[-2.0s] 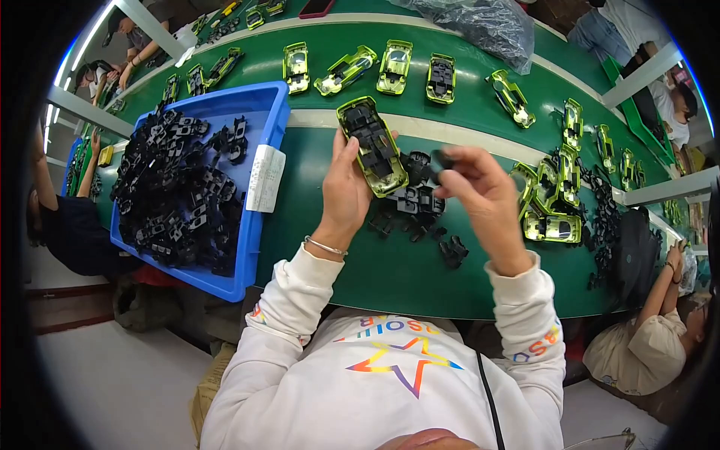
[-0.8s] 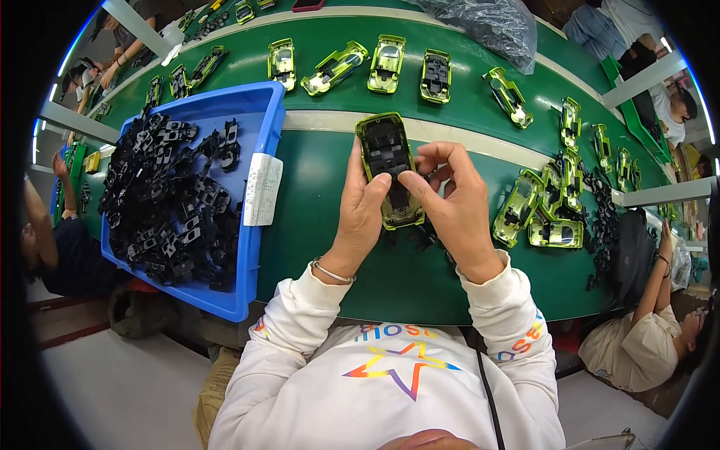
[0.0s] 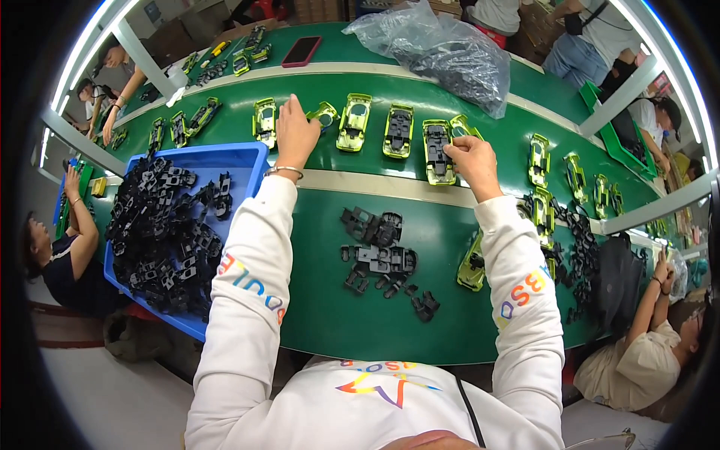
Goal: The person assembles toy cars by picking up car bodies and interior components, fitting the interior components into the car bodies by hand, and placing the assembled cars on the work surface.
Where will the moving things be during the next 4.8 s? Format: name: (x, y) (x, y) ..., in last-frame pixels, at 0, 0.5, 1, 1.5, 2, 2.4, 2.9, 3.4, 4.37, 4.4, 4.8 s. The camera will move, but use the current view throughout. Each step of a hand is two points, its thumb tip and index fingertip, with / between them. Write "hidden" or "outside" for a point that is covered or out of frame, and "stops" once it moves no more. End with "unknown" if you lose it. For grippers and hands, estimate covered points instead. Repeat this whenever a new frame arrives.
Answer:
lime green toy car body: (439, 152) (386, 144) stops
lime green toy car body: (319, 118) (311, 120) (289, 193) (302, 196) (298, 198) (297, 200) (303, 204) (307, 200) (310, 211) stops
black plastic car interior: (372, 226) (372, 226) (372, 226) (372, 226) (331, 197) (344, 211) (333, 193) (321, 205) (319, 204) (317, 204) (313, 202)
left hand: (311, 116)/(293, 95) (308, 125)/(302, 121) (296, 188)/(288, 173) (308, 195)/(295, 178) (302, 196)/(291, 179) (303, 199)/(292, 182) (294, 200)/(301, 178) (293, 204)/(299, 176) (292, 203)/(315, 180) (291, 204)/(314, 180) (287, 203)/(309, 178)
right hand: (445, 146)/(452, 143) (395, 140)/(392, 128) (278, 188)/(282, 180) (356, 222)/(361, 192) (365, 230)/(339, 235) (346, 232)/(360, 213) (335, 209)/(336, 191) (324, 237)/(324, 208) (324, 238)/(327, 208) (323, 238)/(326, 209) (318, 232)/(322, 203)

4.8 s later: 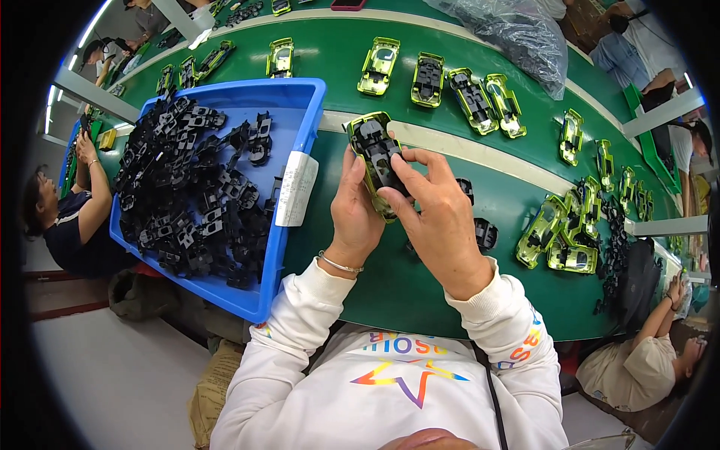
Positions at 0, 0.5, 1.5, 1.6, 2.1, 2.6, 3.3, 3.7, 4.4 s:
lime green toy car body: (379, 164) (387, 167) (369, 153) (376, 155) (382, 161) (385, 165) (405, 173) (413, 177) (418, 186)
black plastic car interior: (380, 159) (387, 157) (375, 148) (381, 150) (387, 157) (385, 160) (403, 161) (411, 162) (420, 174)
small black plastic part: (483, 276) (483, 276) (483, 276) (483, 276) (474, 292) (486, 265) (409, 180) (417, 184) (419, 200)
left hand: (351, 156)/(378, 131) (361, 164)/(387, 137) (375, 145)/(376, 123) (383, 148)/(383, 127) (389, 154)/(387, 129) (390, 158)/(388, 133) (390, 169)/(398, 135) (404, 178)/(411, 139) (415, 189)/(417, 150)
right hand: (388, 194)/(399, 161) (402, 205)/(391, 169) (522, 242)/(524, 229) (510, 257)/(510, 248) (481, 308)/(482, 292) (483, 286)/(484, 274) (406, 190)/(416, 175) (425, 188)/(429, 172) (432, 192)/(436, 159)

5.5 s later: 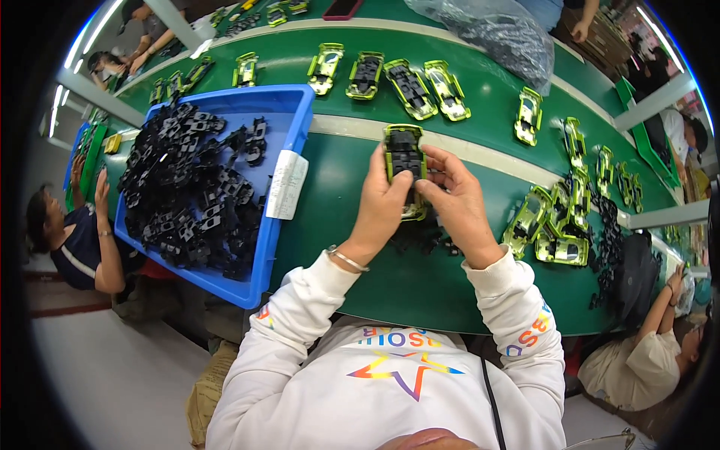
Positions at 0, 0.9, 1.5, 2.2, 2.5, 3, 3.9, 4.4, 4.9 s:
lime green toy car body: (405, 172) (474, 107) (464, 98) (464, 98) (464, 98) (464, 98) (412, 122) (402, 133) (394, 135)
lime green toy car body: (244, 71) (244, 71) (235, 44) (237, 87) (346, 150) (350, 178) (341, 166) stops
lime green toy car body: (325, 69) (325, 69) (325, 69) (454, 124) (523, 175) (518, 170) stops
black plastic car interior: (405, 162) (473, 105) (466, 100) (466, 100) (466, 100) (466, 100) (409, 115) (398, 124) (390, 127)
left hand: (405, 173)/(398, 143) (267, 44)/(250, 42) (254, 48)/(231, 48) (248, 89)/(260, 84) (353, 141)/(348, 141) (360, 172)/(344, 162) (408, 122)/(403, 104) (399, 138)/(393, 119) (383, 132)/(380, 115)
right hand: (417, 183)/(420, 148) (491, 111)/(491, 97) (357, 74)/(342, 61) (479, 144)/(464, 133) (535, 196)/(529, 187) (519, 162)/(507, 155) (419, 152)/(423, 119) (411, 122)/(403, 132) (409, 138)/(397, 132)

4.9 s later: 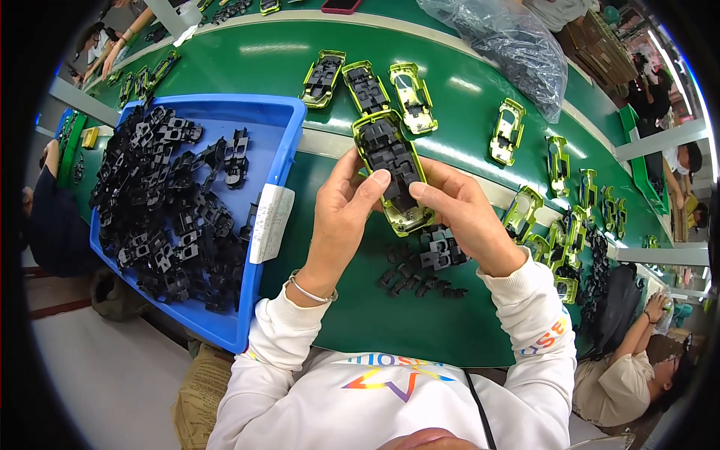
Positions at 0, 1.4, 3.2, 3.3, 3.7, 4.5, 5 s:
lime green toy car body: (394, 172) (384, 190) (311, 23) (307, 27) (255, 71) (229, 78) (229, 78)
lime green toy car body: (339, 225) (339, 225) (339, 225) (339, 225) (339, 225) (339, 225) (376, 253)
lime green toy car body: (413, 98) (413, 98) (413, 98) (413, 98) (413, 98) (486, 206) (481, 193)
black plastic car interior: (390, 162) (384, 177) (311, 21) (307, 24) (255, 70) (229, 78) (229, 78)
left hand: (383, 172)/(379, 144) (360, 169)/(393, 167) (346, 23)/(335, 29) (320, 22)/(311, 28) (256, 63)/(243, 67) (361, 166)/(347, 131) (372, 225)/(338, 191)
right hand: (413, 182)/(398, 167) (403, 199)/(407, 188) (460, 190)/(454, 161) (462, 193)/(456, 166) (402, 100)/(408, 89) (494, 203)/(494, 190) (494, 185)/(498, 171)

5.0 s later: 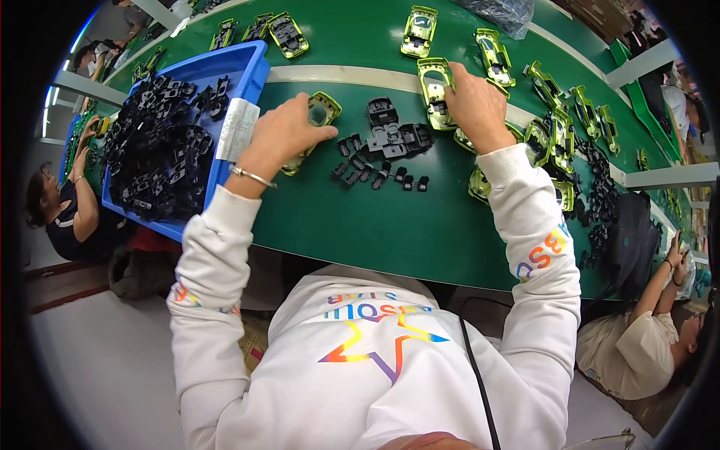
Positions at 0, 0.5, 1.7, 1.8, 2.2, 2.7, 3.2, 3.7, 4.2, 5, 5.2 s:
lime green toy car body: (311, 130) (313, 114) (312, 114) (311, 111) (296, 99) (284, 93) (292, 98) (293, 103) (302, 113) (315, 108) (311, 112)
black plastic car interior: (405, 139) (406, 155) (395, 125) (344, 116) (318, 103) (306, 98) (311, 100) (309, 97) (315, 103) stops
left hand: (332, 135)/(302, 112) (320, 88)/(334, 94) (297, 98)/(335, 89) (298, 99)/(334, 88) (293, 102)/(329, 85) unknown
right hand: (453, 89)/(454, 76) (423, 156)/(404, 131) (408, 154)/(416, 115) (360, 148)/(368, 107) (340, 138)/(342, 103) (331, 139)/(331, 102) (330, 146)/(330, 111) (330, 148)/(314, 112) (331, 149)/(320, 118) (446, 196)/(446, 173) (450, 180)/(443, 154)

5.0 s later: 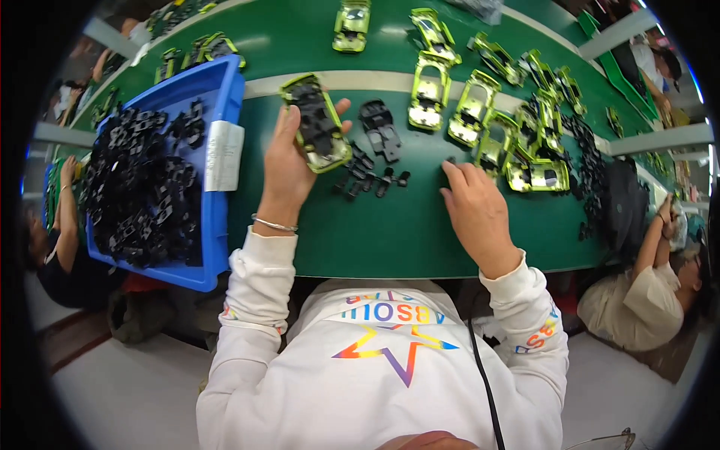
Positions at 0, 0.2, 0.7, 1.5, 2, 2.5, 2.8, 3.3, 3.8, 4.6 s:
lime green toy car body: (315, 123) (320, 126) (322, 123) (318, 127) (324, 132) (320, 110) (278, 44) (261, 30) stops
lime green toy car body: (351, 25) (351, 25) (351, 25) (351, 25) (351, 25) (351, 25) (351, 25) (351, 25) (300, 56) (302, 118)
black plastic car interior: (313, 116) (318, 120) (319, 112) (314, 113) (322, 117) (318, 103) (278, 40) (261, 29) stops
black plastic car interior: (380, 129) (380, 129) (380, 129) (380, 129) (380, 129) (380, 129) (380, 129) (380, 129) (388, 124) (370, 120)
small black plastic part: (449, 170) (441, 165) (338, 128) (323, 136) (327, 142) hidden hidden hidden hidden hidden
left hand: (289, 108)/(313, 87) (281, 111)/(316, 86) (320, 132)/(298, 84) (309, 124)/(294, 89) (320, 138)/(309, 97) (316, 111)/(316, 81) (271, 36)/(268, 30) (326, 12)/outside (322, 44)/(296, 46) (331, 105)/(321, 95)
right hand: (450, 193)/(448, 170) (452, 177)/(442, 152) (348, 118)/(349, 115) (338, 133)/(350, 126) (336, 131)/(345, 114) (350, 119)/(358, 106) (427, 150)/(421, 142) (415, 173)/(418, 153) (416, 154)/(410, 138) (395, 113)/(388, 109)

